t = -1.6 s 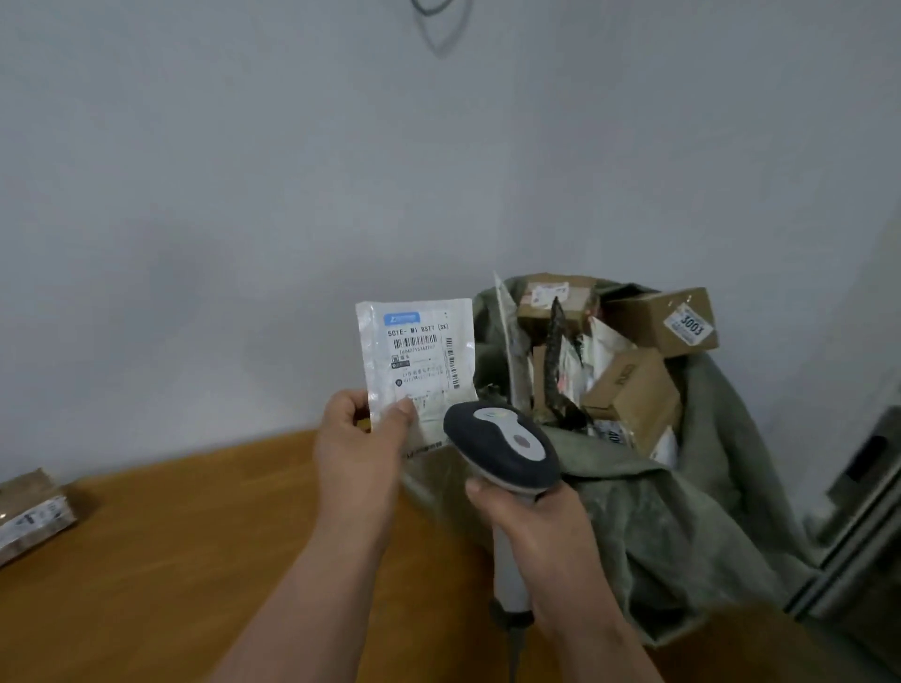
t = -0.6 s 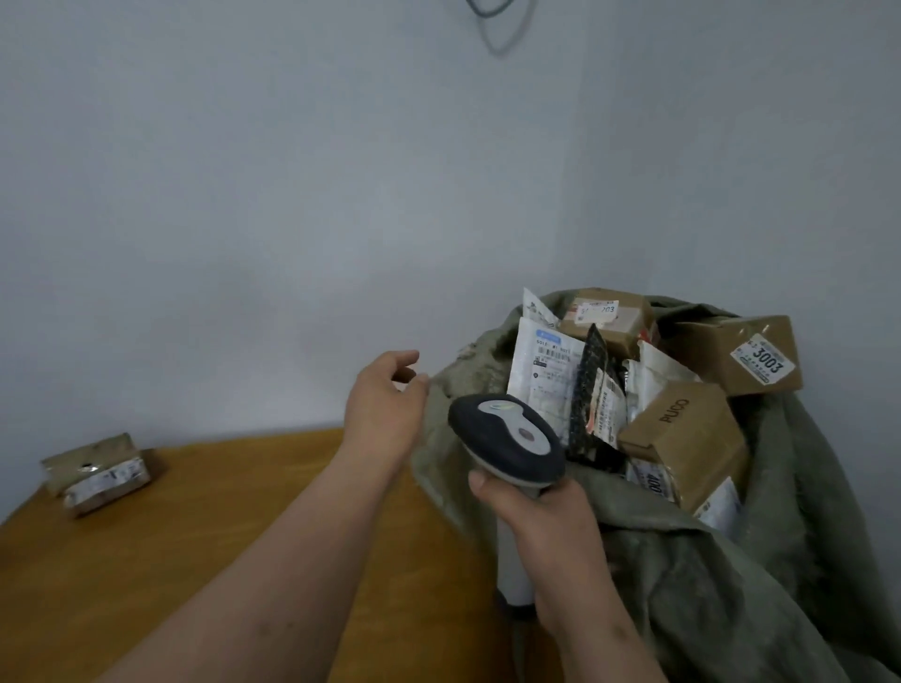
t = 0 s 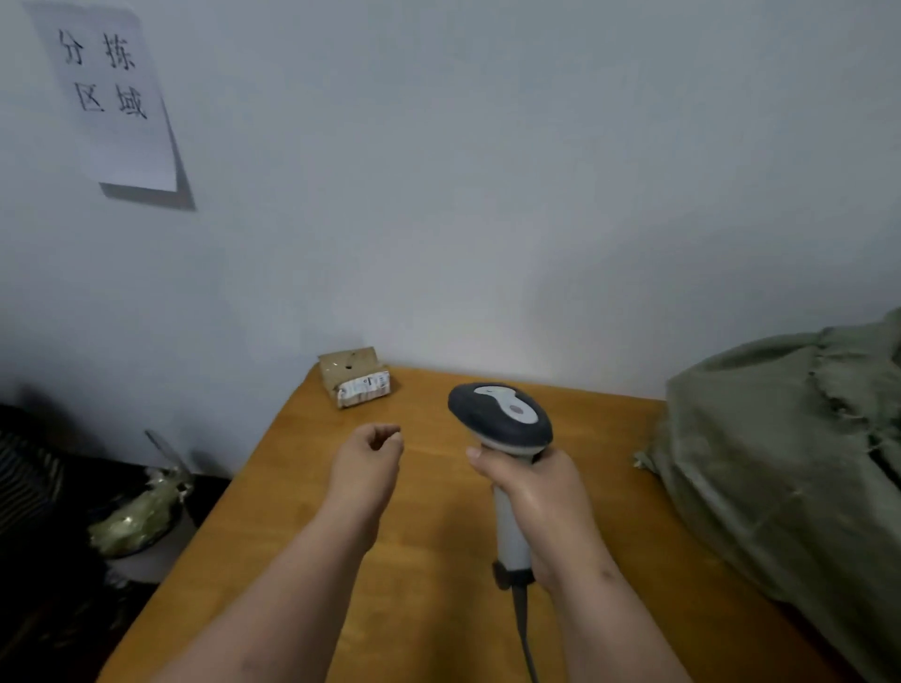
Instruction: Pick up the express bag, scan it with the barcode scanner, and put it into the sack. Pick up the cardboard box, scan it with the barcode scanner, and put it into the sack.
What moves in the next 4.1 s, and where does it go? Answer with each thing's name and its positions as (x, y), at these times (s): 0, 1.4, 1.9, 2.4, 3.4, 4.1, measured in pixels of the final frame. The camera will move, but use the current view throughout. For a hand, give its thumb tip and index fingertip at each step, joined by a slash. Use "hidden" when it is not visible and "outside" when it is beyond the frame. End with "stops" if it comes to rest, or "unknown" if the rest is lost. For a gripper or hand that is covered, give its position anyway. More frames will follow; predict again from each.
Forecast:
small cardboard box with white shipping label: (353, 377) (354, 374) (360, 378) (386, 411) (301, 440) (351, 454)
gray and black barcode scanner: (505, 448) (403, 391) (419, 392) (426, 409) (393, 520) (462, 603)
left hand: (394, 429)/(400, 422) (353, 401)/(347, 376) (363, 389)/(344, 393) (397, 421)/(376, 438) (311, 479)/(288, 473) (365, 493)/(337, 489)
right hand: (464, 448)/(476, 440) (385, 387)/(393, 388) (398, 390)/(404, 386) (397, 409)/(397, 403) (330, 535)/(357, 514) (401, 624)/(414, 607)

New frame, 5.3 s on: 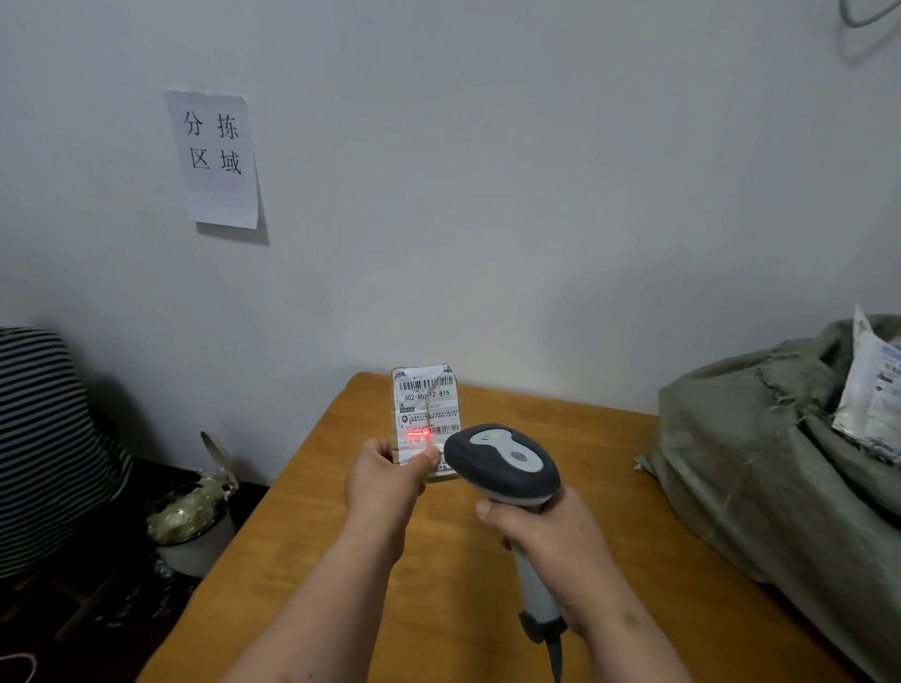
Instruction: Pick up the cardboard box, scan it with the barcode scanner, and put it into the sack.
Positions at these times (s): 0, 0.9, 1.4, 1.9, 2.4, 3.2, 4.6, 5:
small cardboard box with white shipping label: (427, 420) (600, 437) (879, 401) outside outside outside outside hidden
gray and black barcode scanner: (508, 493) (710, 544) outside outside outside outside outside outside
green woven sack: (788, 486) (788, 486) (788, 486) (788, 486) (788, 486) (788, 486) outside outside
left hand: (435, 450)/(415, 447) (605, 472)/(578, 461) (865, 446)/(824, 421) outside outside outside outside outside
right hand: (476, 512)/(488, 498) (659, 536)/(675, 518) outside outside outside outside outside outside

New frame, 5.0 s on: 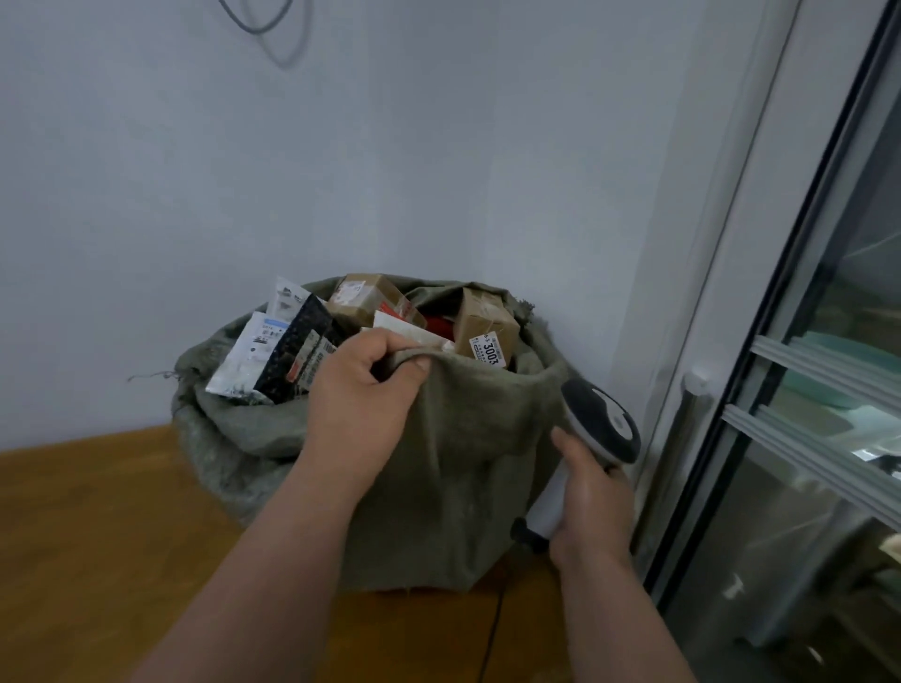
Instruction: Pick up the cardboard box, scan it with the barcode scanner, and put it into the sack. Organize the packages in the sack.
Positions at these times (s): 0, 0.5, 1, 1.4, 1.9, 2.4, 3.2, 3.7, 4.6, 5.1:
gray and black barcode scanner: (591, 446) (515, 450) (462, 471) (334, 479) (46, 589) outside outside outside outside outside
green woven sack: (415, 465) (356, 520) (330, 510) (464, 430) stops
left hand: (420, 351)/(427, 357) (404, 456)/(403, 434) (310, 445)/(311, 422) (208, 472)/(205, 449) outside outside outside outside outside outside
right hand: (549, 429)/(572, 430) (469, 437)/(508, 427) (410, 465)/(442, 442) (283, 501)/(301, 472) outside/(9, 598) outside outside outside outside outside

